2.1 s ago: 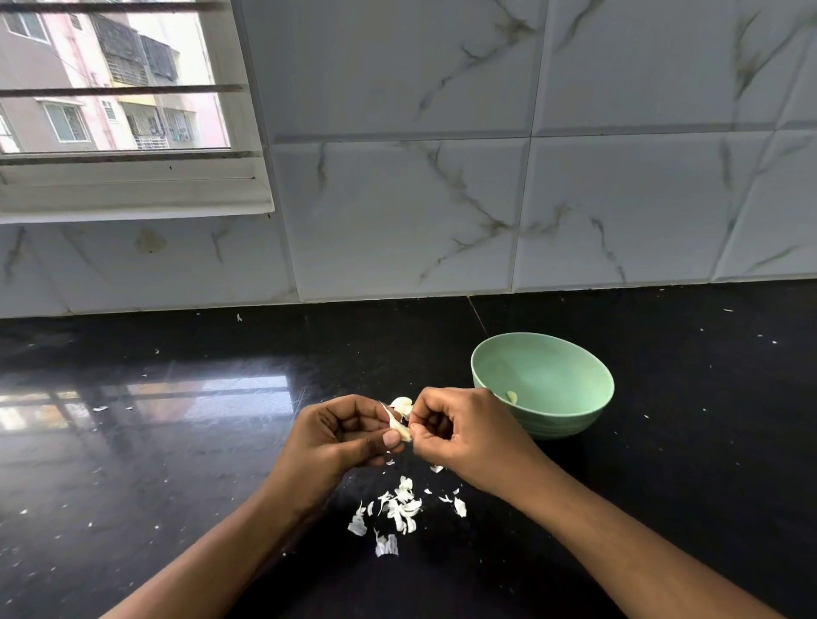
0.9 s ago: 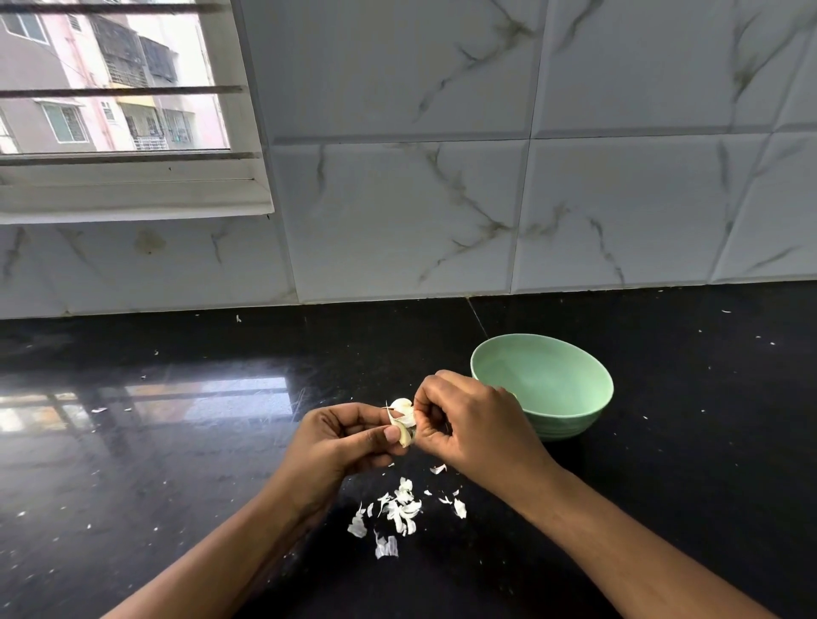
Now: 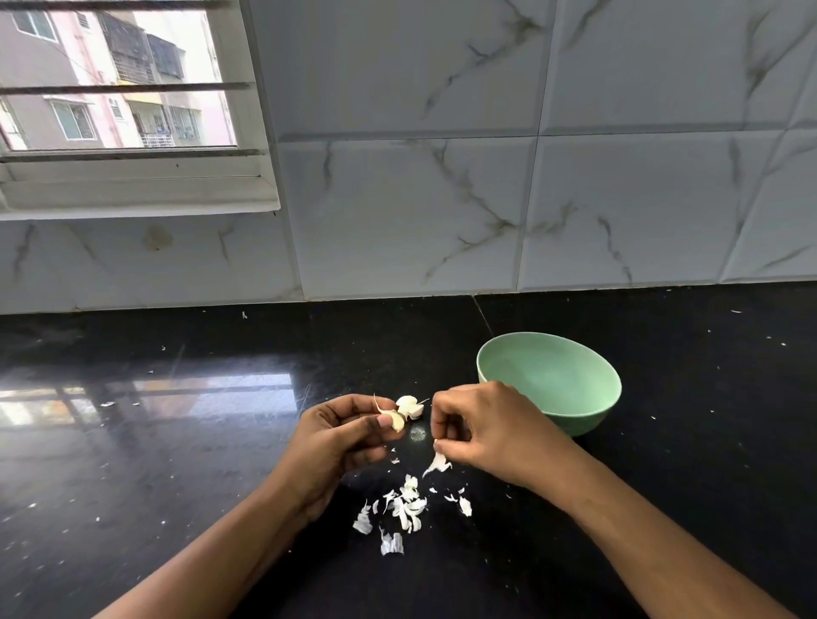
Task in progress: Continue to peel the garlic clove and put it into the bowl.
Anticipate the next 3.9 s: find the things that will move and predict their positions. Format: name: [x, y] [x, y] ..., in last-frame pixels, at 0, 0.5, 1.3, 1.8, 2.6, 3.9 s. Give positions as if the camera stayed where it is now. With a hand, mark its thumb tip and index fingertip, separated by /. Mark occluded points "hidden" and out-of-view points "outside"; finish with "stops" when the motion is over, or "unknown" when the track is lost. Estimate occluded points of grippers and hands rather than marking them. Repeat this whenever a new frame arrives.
garlic clove: [394, 420] [404, 419] [411, 425] [414, 429] [385, 402] [410, 428]
left hand: [391, 421]/[394, 408] [395, 423]/[395, 416] [414, 440]/[410, 422] [418, 441]/[416, 422] [390, 414]/[395, 407] [411, 437]/[419, 429]
right hand: [435, 438]/[437, 435] [410, 427]/[412, 430] [419, 423]/[427, 431] [419, 423]/[426, 434] [428, 424]/[426, 446] [412, 432]/[415, 424]

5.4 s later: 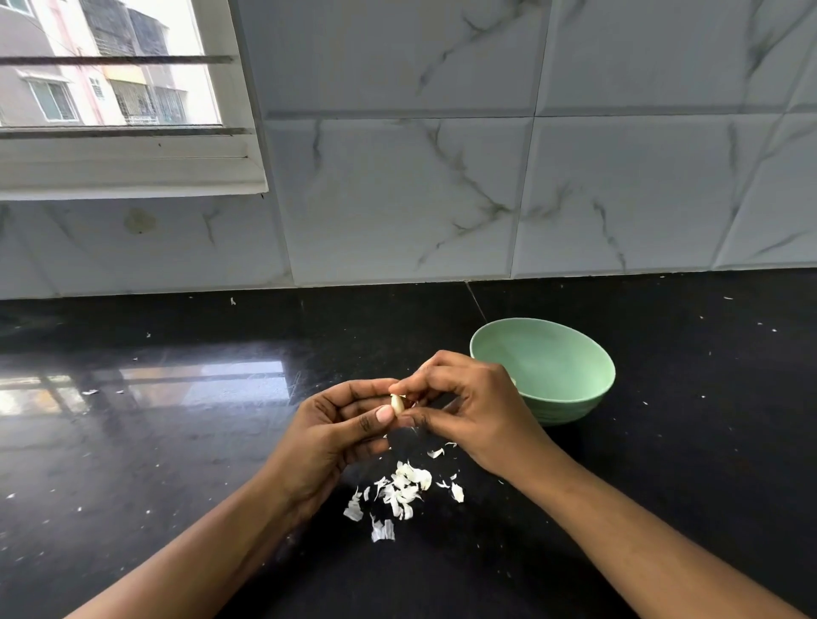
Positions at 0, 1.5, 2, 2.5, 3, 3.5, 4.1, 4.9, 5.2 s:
left hand: [399, 423]/[402, 390] [405, 426]/[398, 392] [402, 422]/[397, 399] [399, 419]/[399, 397] [400, 425]/[381, 394] [403, 420]/[397, 399] [392, 411]/[397, 389] [391, 413]/[400, 410] [395, 414]/[396, 403]
right hand: [397, 415]/[390, 389] [395, 428]/[410, 399] [391, 422]/[406, 399] [392, 420]/[405, 396] [401, 405]/[399, 403] [402, 404]/[405, 406] [396, 413]/[400, 406] [407, 401]/[412, 412] [400, 407]/[406, 410]

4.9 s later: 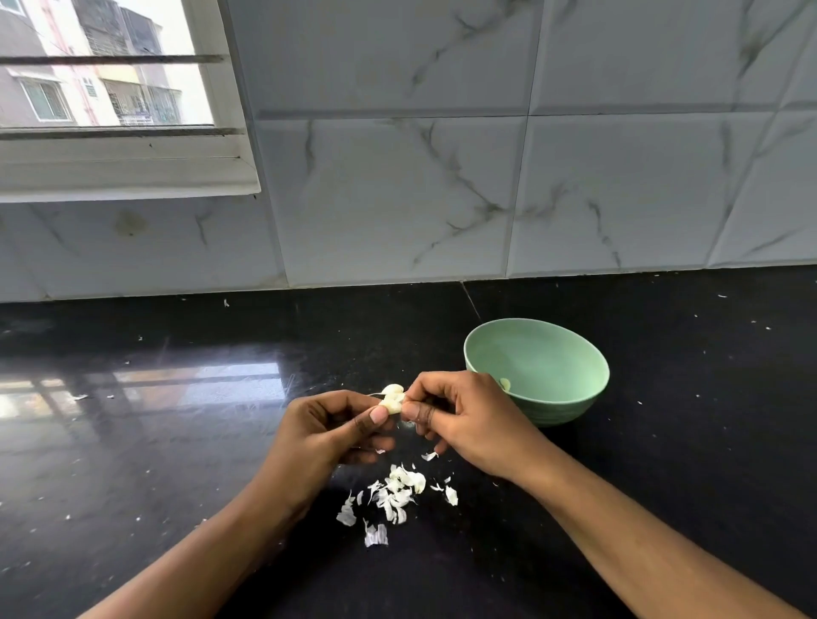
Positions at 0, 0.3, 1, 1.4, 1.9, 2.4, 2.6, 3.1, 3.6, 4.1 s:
garlic clove: [392, 406] [390, 408] [401, 419] [391, 409] [394, 408] [390, 407] [383, 403] [389, 412] [419, 405] [419, 405]
left hand: [384, 417]/[392, 414] [388, 418]/[388, 407] [396, 431]/[394, 417] [387, 419]/[387, 407] [389, 424]/[387, 408] [400, 426]/[383, 408] [388, 427]/[379, 406] [395, 438]/[385, 411] [388, 424]/[382, 415] [399, 432]/[390, 409]
right hand: [400, 405]/[405, 416] [393, 411]/[399, 414] [398, 413]/[394, 415] [392, 414]/[398, 417] [397, 401]/[402, 428] [405, 395]/[416, 421] [408, 414]/[422, 415] [400, 402]/[392, 405] [425, 399]/[422, 402] [425, 401]/[429, 400]

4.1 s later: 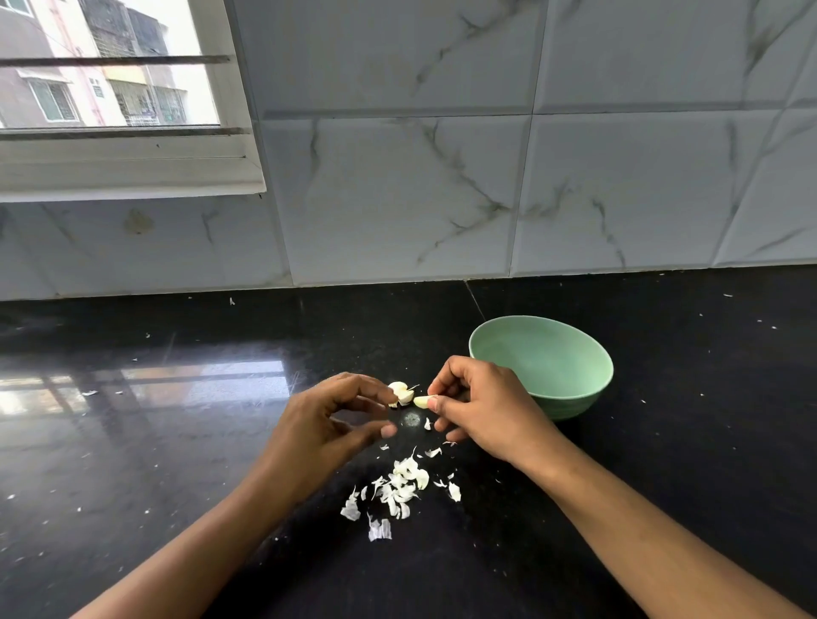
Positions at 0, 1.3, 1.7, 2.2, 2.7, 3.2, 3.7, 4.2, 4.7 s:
garlic clove: [423, 402] [407, 399] [404, 402] [403, 413] [402, 426] [399, 433] [403, 429] [407, 413] [398, 419]
left hand: [403, 428]/[394, 405] [394, 414]/[382, 416] [393, 410]/[391, 362] [401, 426]/[397, 409] [410, 448]/[386, 436] [409, 449]/[382, 412] [416, 452]/[386, 427] [410, 439]/[408, 393] [404, 435]/[392, 424]
right hand: [428, 398]/[432, 397] [411, 401]/[410, 405] [406, 404]/[397, 410] [401, 402]/[397, 427] [397, 410]/[390, 439] [396, 413]/[394, 441] [397, 413]/[398, 438] [408, 399]/[403, 419] [399, 413]/[404, 420]

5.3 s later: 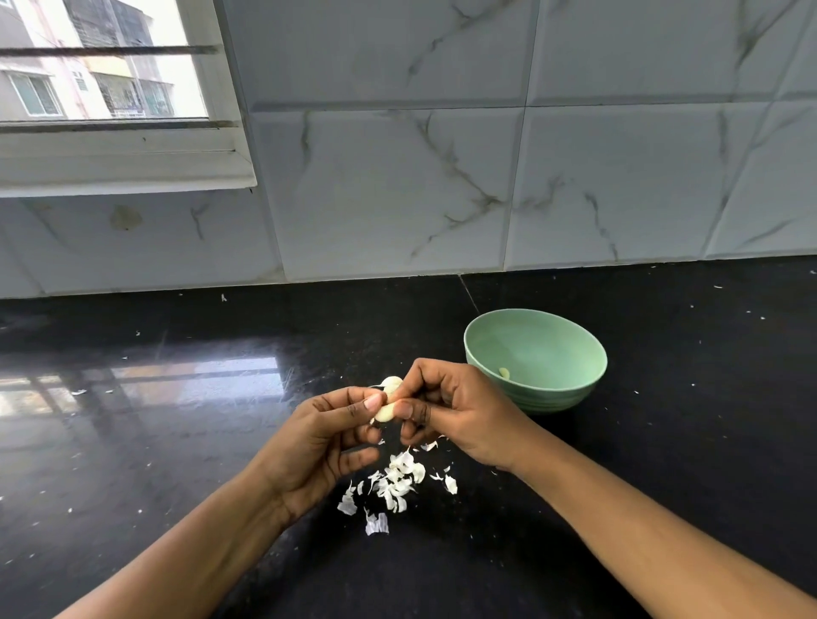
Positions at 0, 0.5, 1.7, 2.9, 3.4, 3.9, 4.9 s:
garlic clove: [387, 412] [398, 396] [397, 402] [395, 403] [385, 390] [392, 392] [393, 399]
left hand: [394, 405]/[395, 407] [402, 421]/[400, 388] [398, 430]/[405, 396] [394, 413]/[402, 401] [377, 400]/[384, 410] [373, 398]/[365, 418] [384, 388]/[394, 432]
right hand: [392, 411]/[396, 406] [406, 397]/[409, 396] [402, 398]/[409, 403] [398, 395]/[411, 409] [398, 425]/[398, 385] [401, 398]/[398, 388] [393, 407]/[399, 396]

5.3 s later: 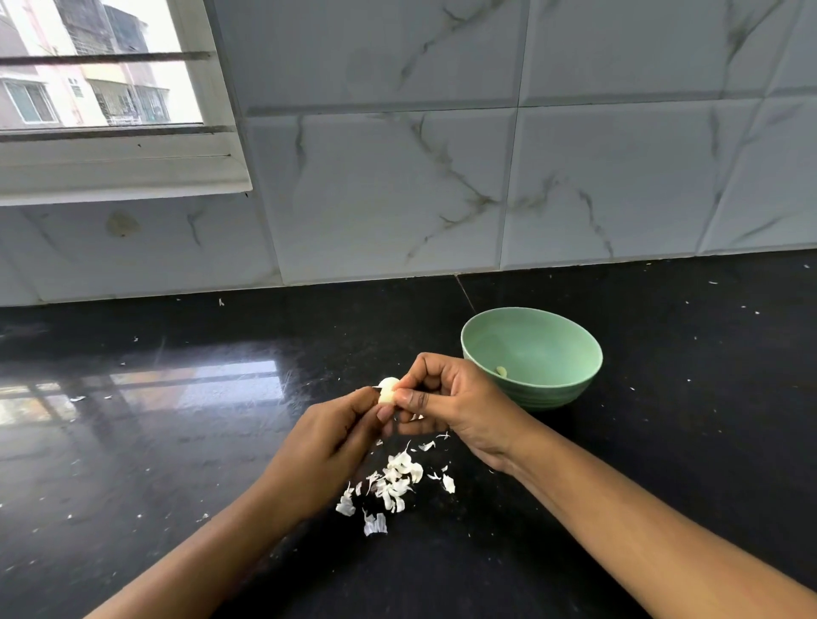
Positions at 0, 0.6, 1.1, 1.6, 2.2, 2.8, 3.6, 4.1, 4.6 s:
garlic clove: [387, 397] [398, 402] [390, 405] [398, 413] [403, 409] [391, 402] [388, 394] [407, 376] [516, 325]
left hand: [390, 404]/[383, 434] [399, 425]/[408, 374] [407, 412]/[380, 425] [401, 416]/[391, 414] [401, 434]/[406, 407] [383, 416]/[390, 397] [382, 411]/[381, 395] [381, 418]/[398, 390] [467, 330]/[460, 311]
right hand: [391, 398]/[400, 397] [398, 397]/[403, 403] [389, 387]/[403, 404] [393, 396]/[385, 427] [398, 393]/[418, 419] [396, 418]/[389, 390] [393, 397]/[388, 387] [415, 379]/[402, 370] [523, 327]/[516, 321]

